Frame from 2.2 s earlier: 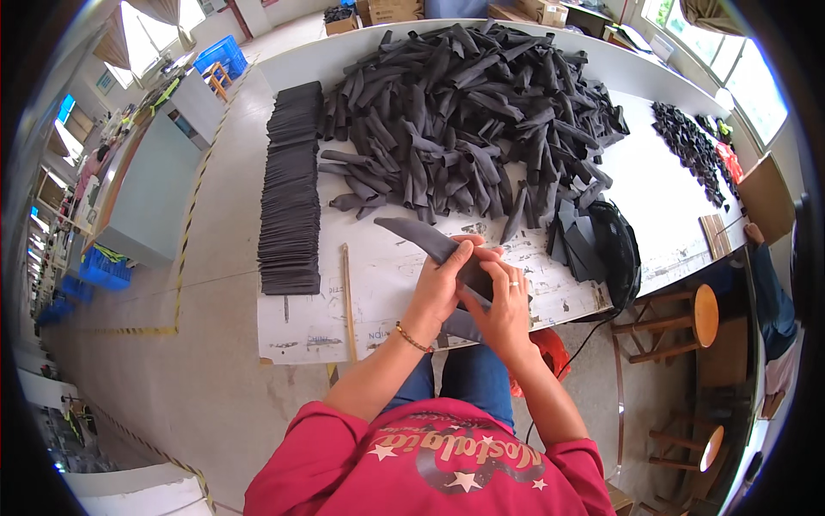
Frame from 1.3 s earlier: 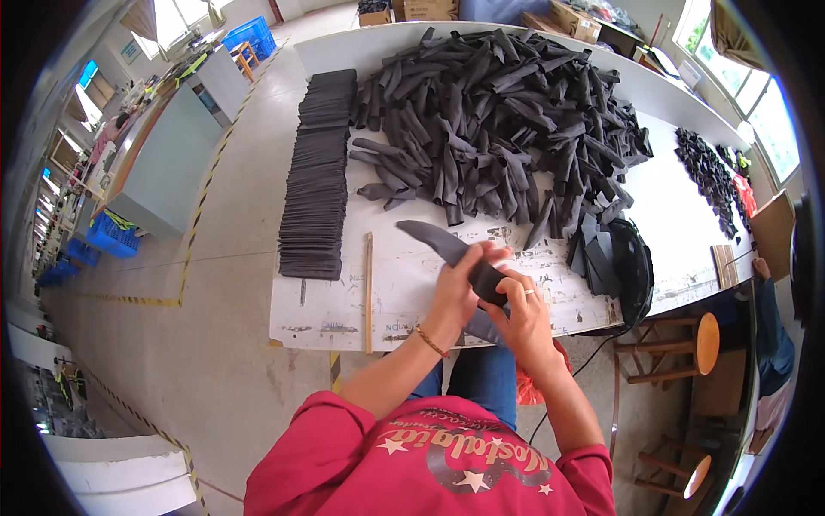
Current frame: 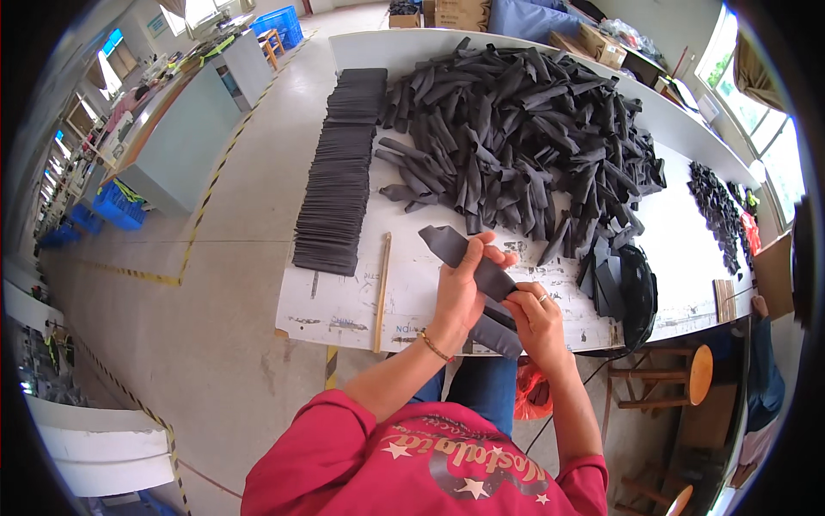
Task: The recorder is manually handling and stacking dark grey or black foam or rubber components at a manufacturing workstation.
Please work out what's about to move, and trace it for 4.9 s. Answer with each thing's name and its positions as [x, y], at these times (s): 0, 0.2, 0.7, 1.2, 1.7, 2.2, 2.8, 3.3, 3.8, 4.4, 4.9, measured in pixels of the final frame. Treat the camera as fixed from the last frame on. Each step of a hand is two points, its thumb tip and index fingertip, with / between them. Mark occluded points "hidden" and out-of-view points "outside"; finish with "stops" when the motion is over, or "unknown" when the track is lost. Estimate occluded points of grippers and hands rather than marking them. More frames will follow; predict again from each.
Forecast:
dark grey fabric sleeve: [469, 259] [463, 258] [460, 262] [465, 261] [474, 280] [470, 282] [469, 272] [471, 278] [469, 282] [473, 289] [478, 280]
left hand: [473, 240]/[489, 236] [471, 245]/[490, 241] [473, 251]/[491, 245] [455, 240]/[467, 233] [437, 254]/[445, 248] [432, 246]/[443, 248] [426, 243]/[434, 242] [430, 246]/[437, 245] [428, 248]/[435, 249] [428, 244]/[437, 246] [440, 257]/[442, 263]
right hand: [507, 303]/[512, 298] [503, 302]/[506, 297] [498, 301]/[502, 294] [500, 301]/[503, 294] [510, 316]/[511, 309] [511, 318]/[508, 309] [508, 288]/[513, 288] [512, 277]/[512, 280] [502, 304]/[510, 287] [508, 298]/[508, 300] [502, 326]/[506, 314]

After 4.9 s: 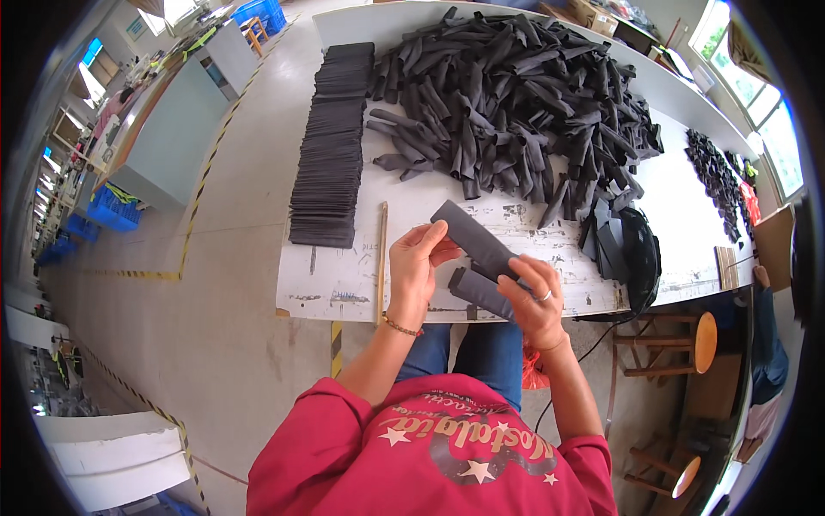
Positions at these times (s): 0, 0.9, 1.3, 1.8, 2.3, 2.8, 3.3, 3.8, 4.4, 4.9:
dark grey fabric sleeve: [480, 243] [489, 294] [489, 294] [496, 295] [496, 306] [489, 313] [491, 311] [491, 299] stops
left hand: [439, 221]/[441, 227] [458, 291]/[451, 289] [457, 285]/[451, 289] [467, 276]/[468, 278] [476, 282]/[476, 287] [473, 282]/[477, 289] [474, 291]/[474, 299] [465, 290]/[460, 296] [464, 256]/[456, 254] [558, 205]/[547, 195]
right hand: [507, 289]/[511, 276] [522, 306]/[528, 300] [521, 306]/[530, 303] [515, 291]/[520, 280] [504, 283]/[494, 283] [495, 288]/[486, 287] [496, 282]/[488, 281] [519, 306]/[520, 304] [592, 270]/[594, 269] [602, 262]/[610, 251]

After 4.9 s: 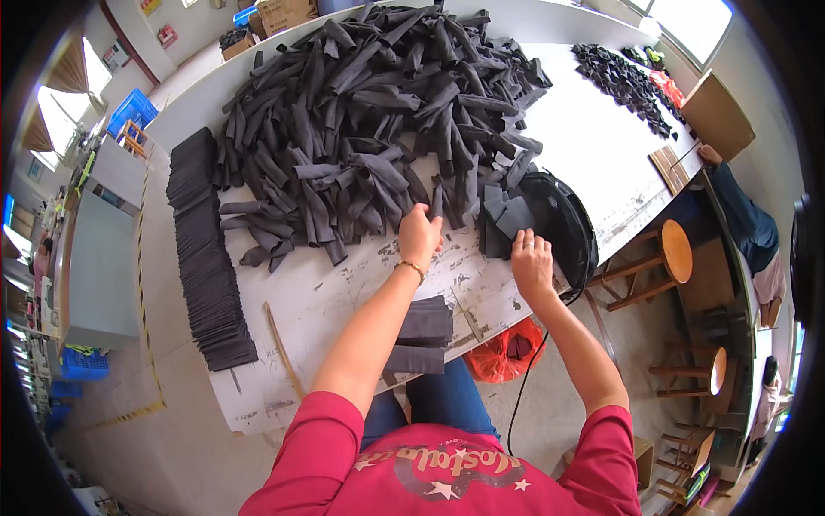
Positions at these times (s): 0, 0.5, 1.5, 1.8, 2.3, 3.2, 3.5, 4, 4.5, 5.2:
dark grey fabric sleeve: [437, 206] [406, 239] [355, 309] [350, 320] [350, 342] [328, 326] [337, 326] [329, 332] [336, 334] [307, 343]
flat black insert strip: [517, 217] [523, 214] [396, 358] [405, 364] [428, 319] [406, 347] [421, 355] [417, 351] [419, 353] [377, 357]
left hand: [442, 215]/[428, 206] [402, 246]/[409, 234] [348, 312]/[350, 300] [354, 317]/[355, 295] [355, 340]/[360, 325] [329, 318]/[338, 307] [338, 319]/[345, 307] [335, 326]/[341, 306] [345, 331]/[352, 308] [334, 332]/[347, 321]
right hand: [520, 247]/[525, 230] [537, 228]/[533, 207] [406, 349]/[398, 327] [417, 362]/[394, 340] [438, 336]/[437, 300] [417, 363]/[412, 337] [409, 359]/[400, 351] [409, 359]/[399, 345] [411, 359]/[395, 349] [386, 374]/[385, 355]

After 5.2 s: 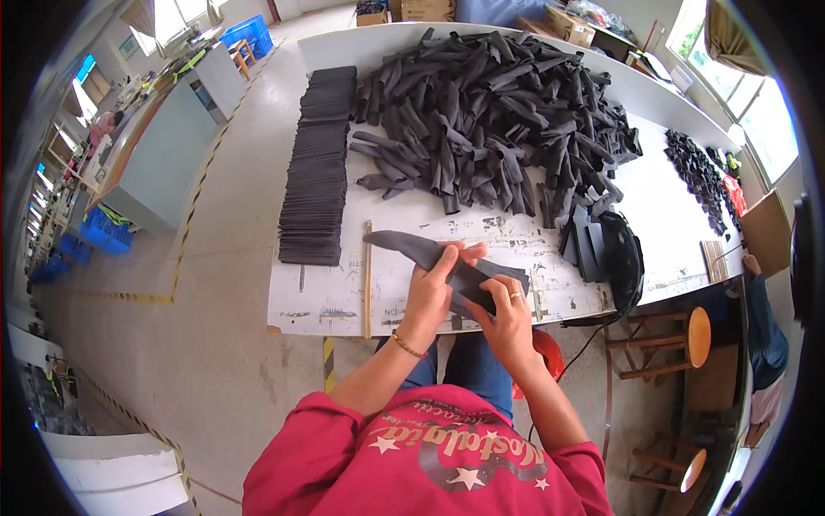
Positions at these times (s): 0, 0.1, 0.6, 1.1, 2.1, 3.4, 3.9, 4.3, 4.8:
dark grey fabric sleeve: [420, 250] [421, 251] [434, 256] [440, 256] [439, 258] [475, 306] stops
dark grey fabric sleeve: hidden hidden hidden hidden hidden hidden [440, 163] [426, 169] [411, 194]
left hand: [452, 247]/[463, 245] [457, 250]/[467, 247] [469, 259]/[478, 258] [442, 239]/[458, 233] [436, 239]/[454, 231] [419, 197]/[420, 198] [447, 170]/[435, 169] [428, 168]/[422, 170] [406, 191]/[411, 193]
right hand: [472, 303]/[485, 281] [470, 301]/[481, 282] [477, 300]/[482, 288] [483, 295]/[488, 290] [479, 279]/[484, 285] [549, 289]/[556, 284] [590, 257]/[597, 252] [589, 255]/[591, 255] [596, 244]/[600, 243]

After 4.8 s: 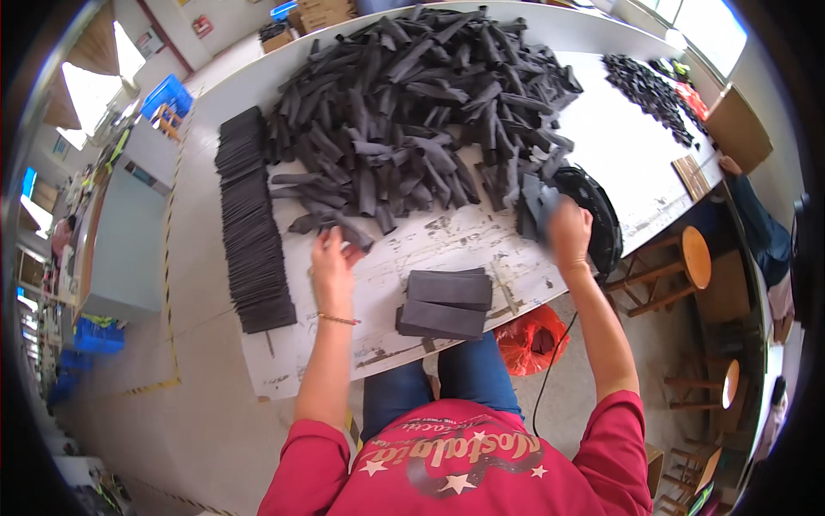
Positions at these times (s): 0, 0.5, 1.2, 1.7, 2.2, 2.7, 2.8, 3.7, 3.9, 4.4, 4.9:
dark grey fabric sleeve: [342, 228] [383, 256] [394, 267] [395, 277] [361, 279] [347, 282] [356, 289] [369, 290] [367, 291] [389, 302] [401, 307]
flat black insert strip: [549, 214] [462, 283] [474, 296] [477, 296] [430, 303] [424, 302] [421, 303] hidden hidden hidden hidden
left hand: [335, 227]/[342, 226] [375, 250]/[381, 249] [390, 258]/[403, 255] [405, 271]/[414, 265] [400, 271]/[414, 264] [387, 275]/[404, 265] [395, 281]/[413, 271] [370, 275]/[390, 256] [370, 276]/[390, 260] [392, 305]/[401, 280] [381, 313]/[388, 280]
right hand: [557, 212]/[561, 210] [466, 295]/[480, 281] [454, 305]/[450, 287] [452, 303]/[450, 278] [435, 321]/[436, 301] [434, 326]/[437, 310] [427, 322]/[429, 312] [435, 318]/[435, 313] [432, 318]/[434, 313] [440, 314]/[448, 309] [430, 304]/[437, 306]

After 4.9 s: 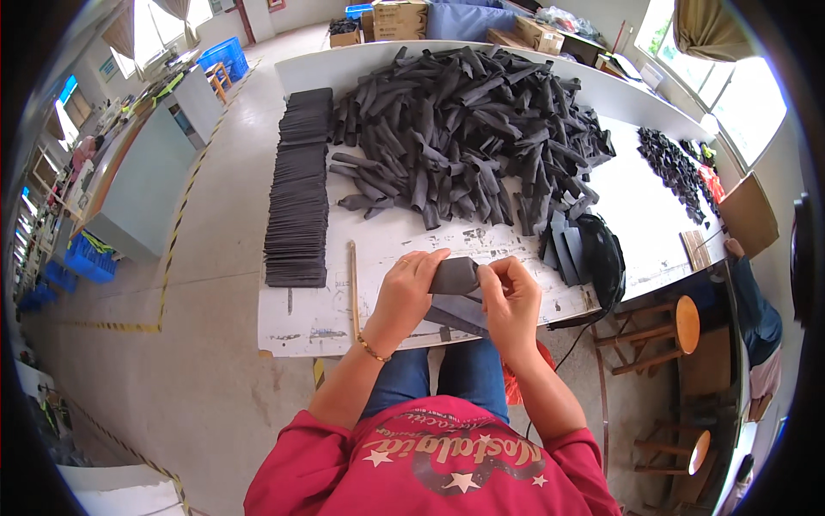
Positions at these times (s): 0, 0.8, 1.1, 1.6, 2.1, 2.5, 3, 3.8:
dark grey fabric sleeve: [451, 276] [446, 282] [403, 265] [401, 266] [400, 268] [399, 270] stops
left hand: [425, 283]/[445, 251] [419, 285]/[440, 258] [424, 272]/[433, 261] [411, 252]/[427, 246] [410, 258]/[429, 250] [410, 260]/[429, 250] [410, 262]/[429, 252] [400, 261]/[421, 250]
right hand: [480, 275]/[485, 278] [476, 283]/[474, 266] [489, 276]/[497, 264] [443, 317]/[448, 307] [451, 309]/[453, 304] [453, 305]/[454, 302] [454, 304]/[453, 301] [447, 306]/[446, 301]

